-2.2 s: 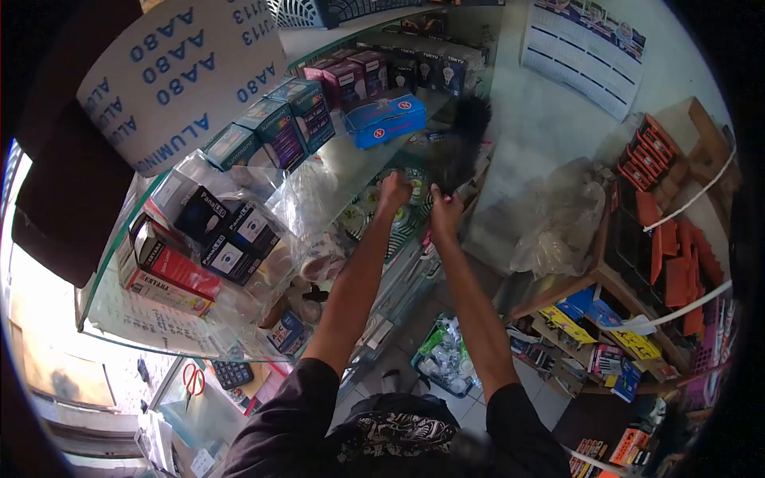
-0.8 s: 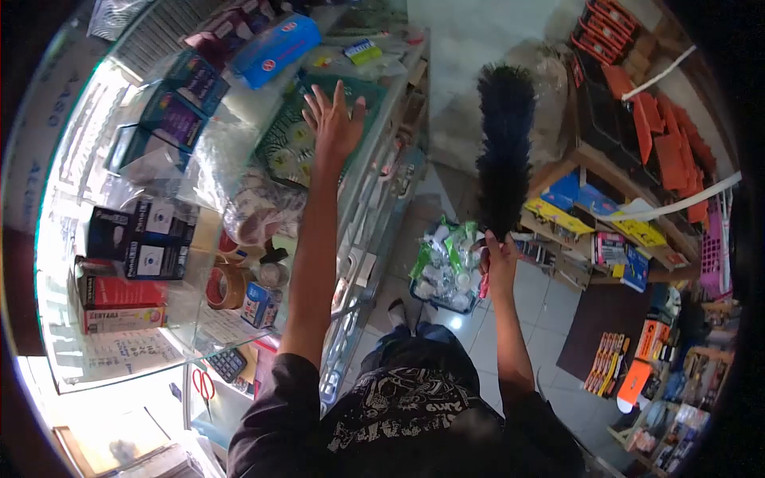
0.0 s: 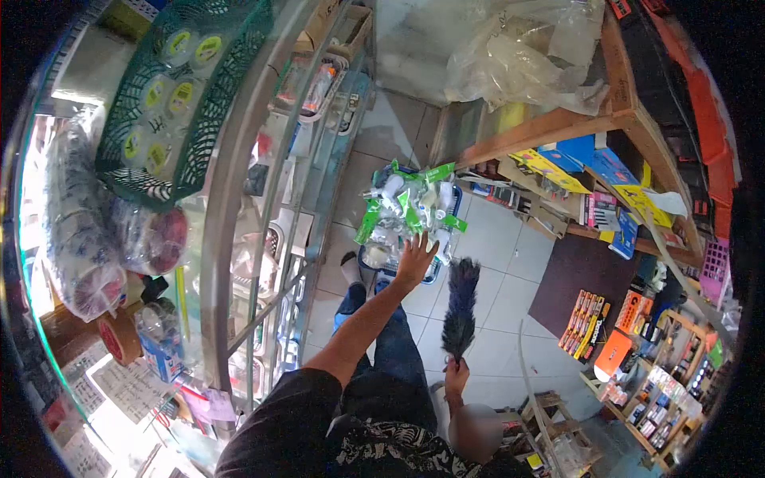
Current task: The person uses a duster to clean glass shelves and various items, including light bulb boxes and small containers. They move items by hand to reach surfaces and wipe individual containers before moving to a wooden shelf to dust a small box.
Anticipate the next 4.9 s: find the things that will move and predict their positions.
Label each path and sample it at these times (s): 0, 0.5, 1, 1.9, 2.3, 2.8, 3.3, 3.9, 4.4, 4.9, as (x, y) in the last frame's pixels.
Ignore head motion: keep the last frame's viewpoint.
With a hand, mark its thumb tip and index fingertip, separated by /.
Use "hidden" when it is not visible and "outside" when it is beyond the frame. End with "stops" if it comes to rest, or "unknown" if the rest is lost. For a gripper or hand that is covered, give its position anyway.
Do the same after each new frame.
black feather duster: (460, 313) (478, 297) (463, 292) (453, 250) (390, 275) (305, 280) (290, 285) (301, 289) (314, 292) (306, 294)
small clear container with green label: hidden (413, 242) (381, 267) (375, 291) (307, 283) hidden hidden (251, 328) (278, 335) (301, 368)
left hand: (424, 257)/(433, 240) (418, 256)/(430, 240) (407, 284)/(396, 254) (347, 281)/(385, 268) (266, 266)/(313, 247) (234, 282)/(296, 248) (199, 301)/(257, 269) (214, 316)/(239, 297) (276, 356)/(262, 301) (287, 377)/(267, 325)
right hand: (451, 355)/(450, 361) (464, 338)/(459, 345) (455, 331)/(449, 335) (451, 333)/(444, 336) (427, 380)/(427, 392) (390, 384)/(396, 388) (381, 385)/(389, 388) (382, 392)/(389, 400) (385, 398)/(384, 402) (386, 404)/(390, 408)

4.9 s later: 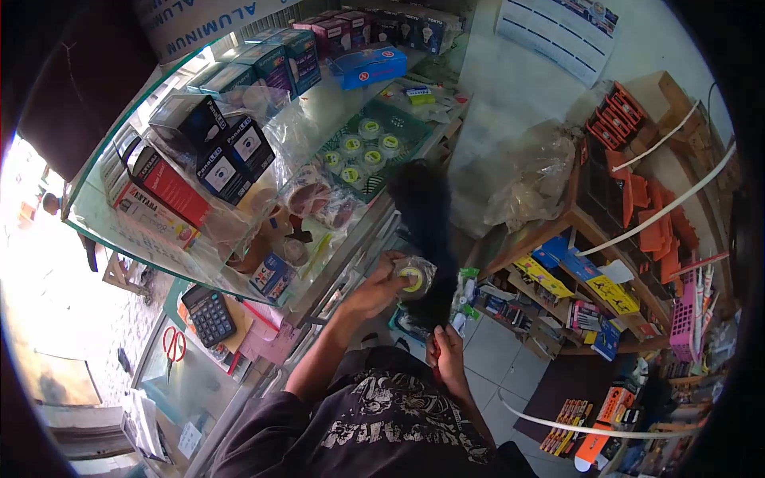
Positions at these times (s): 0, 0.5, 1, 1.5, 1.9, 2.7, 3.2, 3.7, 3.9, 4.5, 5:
black feather duster: (427, 247) (426, 246) (457, 223) (421, 266) (403, 265) (378, 272) (392, 275) (427, 265) (411, 268) (407, 263) (395, 279)
small clear container with green label: (414, 277) (415, 290) (426, 299) (381, 255) hidden hidden hidden (378, 251) (390, 281) (396, 297) (386, 271)
left hand: (409, 275)/(406, 254) (416, 284)/(418, 263) (419, 289)/(431, 288) (369, 250)/(389, 238) (387, 237)/(411, 225) (375, 232)/(369, 223) (397, 230)/(388, 219) (360, 223)/(383, 224) (384, 238)/(409, 253) (396, 257)/(418, 261) (360, 231)/(375, 220)
right hand: (438, 329)/(437, 340) (439, 323)/(434, 335) (433, 305)/(441, 292) (438, 343)/(440, 352) (436, 340)/(439, 354) (421, 343)/(425, 356) (438, 341)/(444, 354) (447, 345)/(448, 361) (448, 339)/(453, 353) (446, 335)/(452, 346) (436, 346)/(443, 359)

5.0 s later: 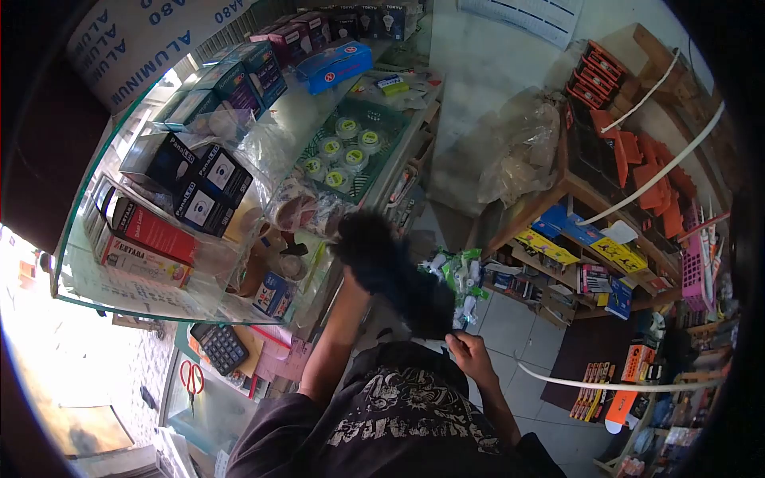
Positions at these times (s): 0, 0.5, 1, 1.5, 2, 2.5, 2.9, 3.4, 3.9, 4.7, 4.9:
black feather duster: (397, 277) (417, 260) (447, 209) (443, 160) (446, 116) (489, 162) (495, 175) (495, 286) (493, 367) (484, 356) (484, 358)
small clear container with green label: (386, 272) (369, 245) (406, 256) (413, 204) (345, 117) stops
left hand: (353, 235)/(367, 221) (357, 223)/(380, 211) (391, 235)/(410, 234) (406, 219)/(404, 216) (347, 118)/(352, 122) (341, 124)/(335, 138) (343, 95)/(355, 103) (430, 310)/(425, 305) (413, 316)/(415, 304) (416, 311)/(422, 304) (418, 316)/(422, 309)
right hand: (448, 339)/(457, 350) (454, 336)/(463, 349) (444, 294)/(449, 282) (427, 201)/(425, 212) (415, 149)/(414, 156) (460, 203)/(461, 208) (473, 228)/(471, 239) (478, 326)/(477, 324) (473, 396)/(469, 400) (467, 386)/(462, 390) (467, 386)/(463, 393)

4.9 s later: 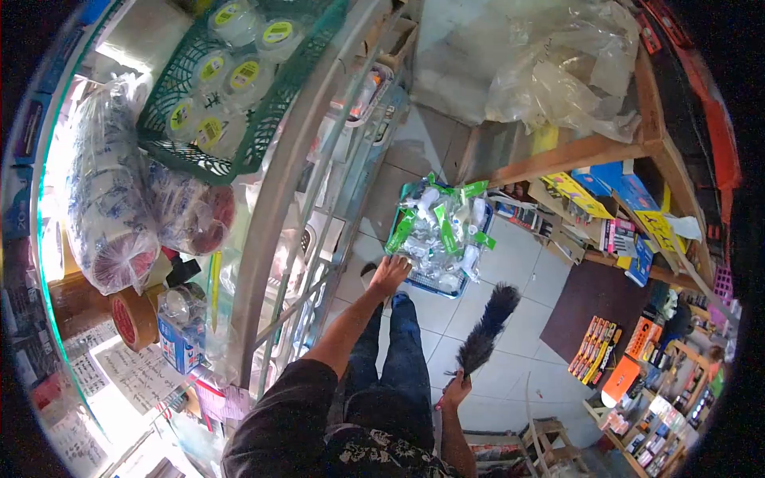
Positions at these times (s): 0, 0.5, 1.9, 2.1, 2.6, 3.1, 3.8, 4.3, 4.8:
black feather duster: (485, 335) (484, 333) (487, 321) (487, 319) (491, 312) (469, 280) (383, 216) (350, 329) (292, 366)
small clear container with green label: hidden hidden (404, 262) (404, 264) (398, 268) (404, 295) (378, 342) (335, 337) (252, 322)
left hand: (402, 274)/(408, 264) (403, 273)/(409, 264) (399, 269)/(407, 259) (397, 272)/(405, 263) (400, 276)/(402, 265) (398, 305)/(389, 289) (364, 333)/(391, 327) (204, 284)/(260, 222) (209, 327)/(239, 314)
right hand: (463, 369)/(457, 378) (461, 369)/(455, 375) (466, 358)/(460, 362) (467, 355)/(461, 360) (471, 349)/(465, 356) (462, 346)/(457, 345) (417, 347)/(423, 352) (446, 427)/(448, 431) (427, 449)/(437, 450)

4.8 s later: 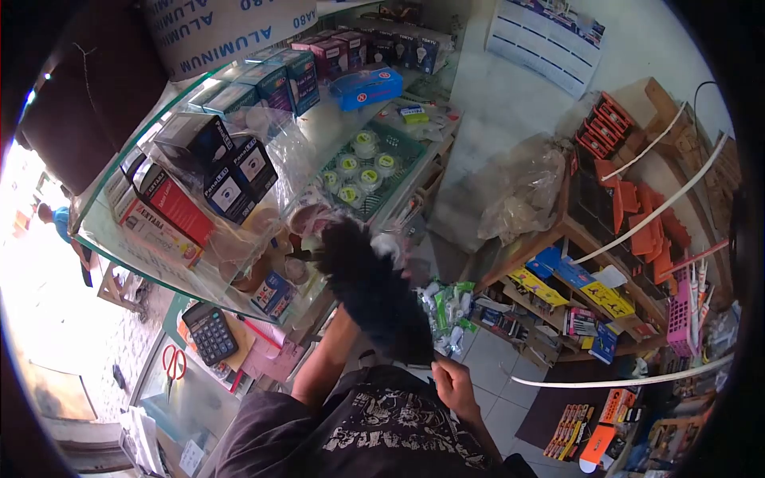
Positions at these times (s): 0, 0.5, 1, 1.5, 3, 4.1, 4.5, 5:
black feather duster: (377, 294) (407, 268) (370, 283) (371, 283) (381, 275) (381, 275) (367, 284) (398, 255)
small clear container with green label: (387, 249) (371, 256) hidden hidden (331, 261) (322, 232) (337, 243) (354, 257)
left hand: (363, 250)/(383, 245) (356, 243)/(373, 234) (370, 259)/(375, 243) (337, 251)/(353, 238) (355, 263)/(358, 243) (339, 248)/(348, 223) (328, 252)/(330, 230) (321, 243)/(347, 228)
right hand: (437, 363)/(442, 372) (432, 356)/(430, 357) (425, 359)/(424, 359) (424, 357)/(422, 366) (427, 347)/(428, 359) (419, 349)/(420, 357) (429, 345)/(425, 347) (434, 336)/(435, 350)

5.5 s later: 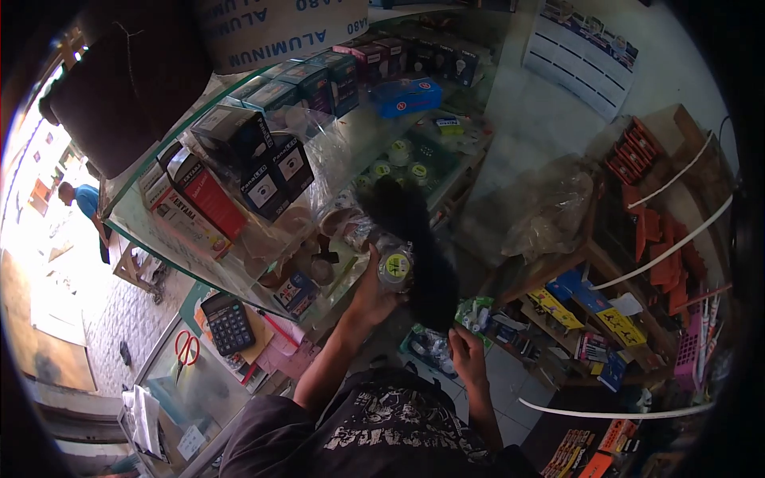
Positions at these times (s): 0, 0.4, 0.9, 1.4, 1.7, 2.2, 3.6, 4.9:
black feather duster: (418, 253) (418, 274) (410, 268) (490, 213) (495, 183) (507, 217) (515, 324) (472, 399)
small clear container with green label: (396, 266) (373, 254) (383, 241) (441, 277) (446, 222) (385, 156) (379, 162) (379, 162)
left hand: (369, 249)/(407, 258) (358, 246)/(386, 246) (380, 248)/(425, 250) (442, 277)/(440, 272) (443, 235)/(440, 225) (386, 153)/(373, 160) (426, 173)/(410, 157) (449, 367)/(451, 364)
right hand: (451, 334)/(445, 338) (446, 350)/(444, 363) (431, 347)/(426, 354) (466, 282)/(465, 278) (460, 233)/(463, 229) (478, 259)/(478, 261) (493, 358)/(491, 360) (460, 425)/(459, 429)

